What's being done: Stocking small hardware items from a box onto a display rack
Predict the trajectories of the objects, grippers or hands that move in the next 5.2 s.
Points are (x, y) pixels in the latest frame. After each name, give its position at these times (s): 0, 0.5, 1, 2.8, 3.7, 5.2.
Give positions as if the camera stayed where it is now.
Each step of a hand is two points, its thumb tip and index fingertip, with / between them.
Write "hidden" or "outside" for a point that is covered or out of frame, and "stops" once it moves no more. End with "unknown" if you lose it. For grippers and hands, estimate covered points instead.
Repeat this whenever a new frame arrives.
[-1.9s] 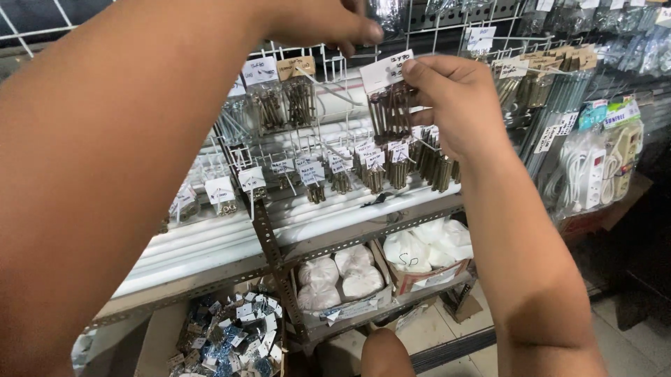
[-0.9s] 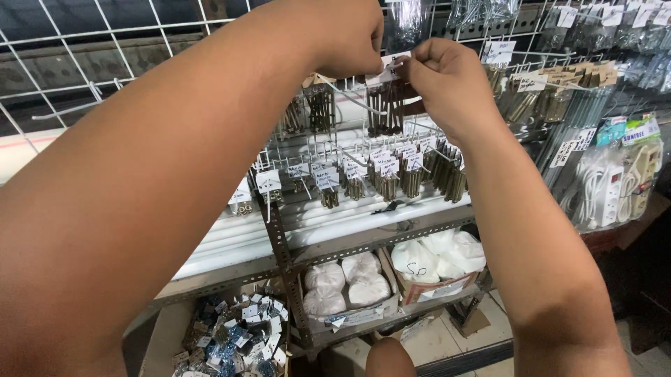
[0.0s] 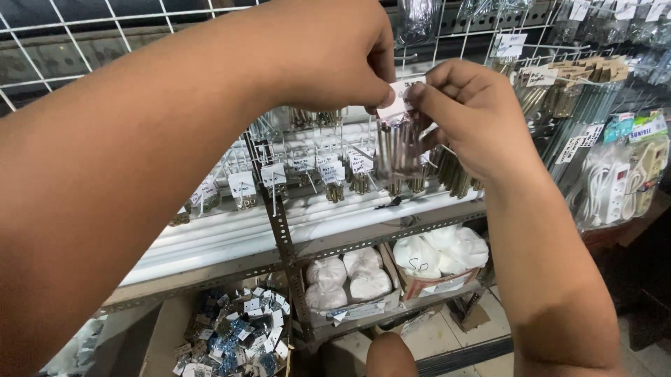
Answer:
screw packet with white label: (401, 131) (401, 149) (393, 143) (342, 72) stops
left hand: (387, 101)/(380, 100) (380, 113)/(374, 120) (369, 107)/(375, 110) (233, 60)/(205, 77) (136, 373)/outside (189, 341)/(182, 343)
right hand: (411, 90)/(420, 103) (413, 103)/(424, 117) (403, 103)/(409, 114) (379, 119)/(381, 115) (267, 373)/(266, 369) (215, 343)/(219, 336)

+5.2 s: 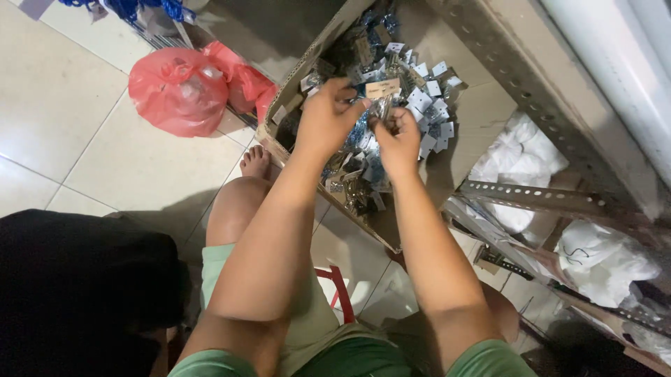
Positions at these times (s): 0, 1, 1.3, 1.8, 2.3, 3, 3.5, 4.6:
long screw packet with brown label: (383, 102) (575, 312) outside hidden hidden hidden hidden hidden
left hand: (368, 103)/(349, 84) (584, 326)/(568, 316) outside unknown
right hand: (373, 120)/(382, 116) (586, 309)/(578, 307) outside unknown

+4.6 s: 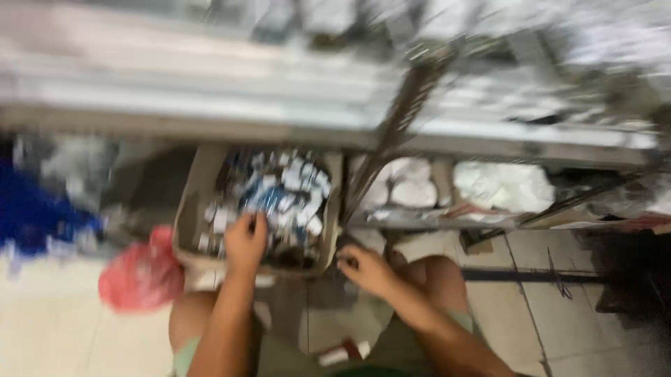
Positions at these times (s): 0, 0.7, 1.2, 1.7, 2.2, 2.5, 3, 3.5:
small screw packet with brown label: hidden hidden hidden hidden hidden (285, 179) (268, 197) (271, 201)
left hand: (261, 214)/(258, 224) (207, 195)/(216, 208) (215, 192)/(220, 207) (216, 192)/(222, 205) (220, 193)/(228, 202) (222, 191)/(230, 200) (267, 187)/(263, 188) (269, 195)/(271, 212)
right hand: (341, 264)/(342, 254) (317, 254)/(311, 234) (322, 211)/(314, 186) (310, 192)/(300, 170) (268, 171)/(282, 173) (283, 185)/(291, 181) (279, 195)/(273, 190) (297, 198)/(296, 187)

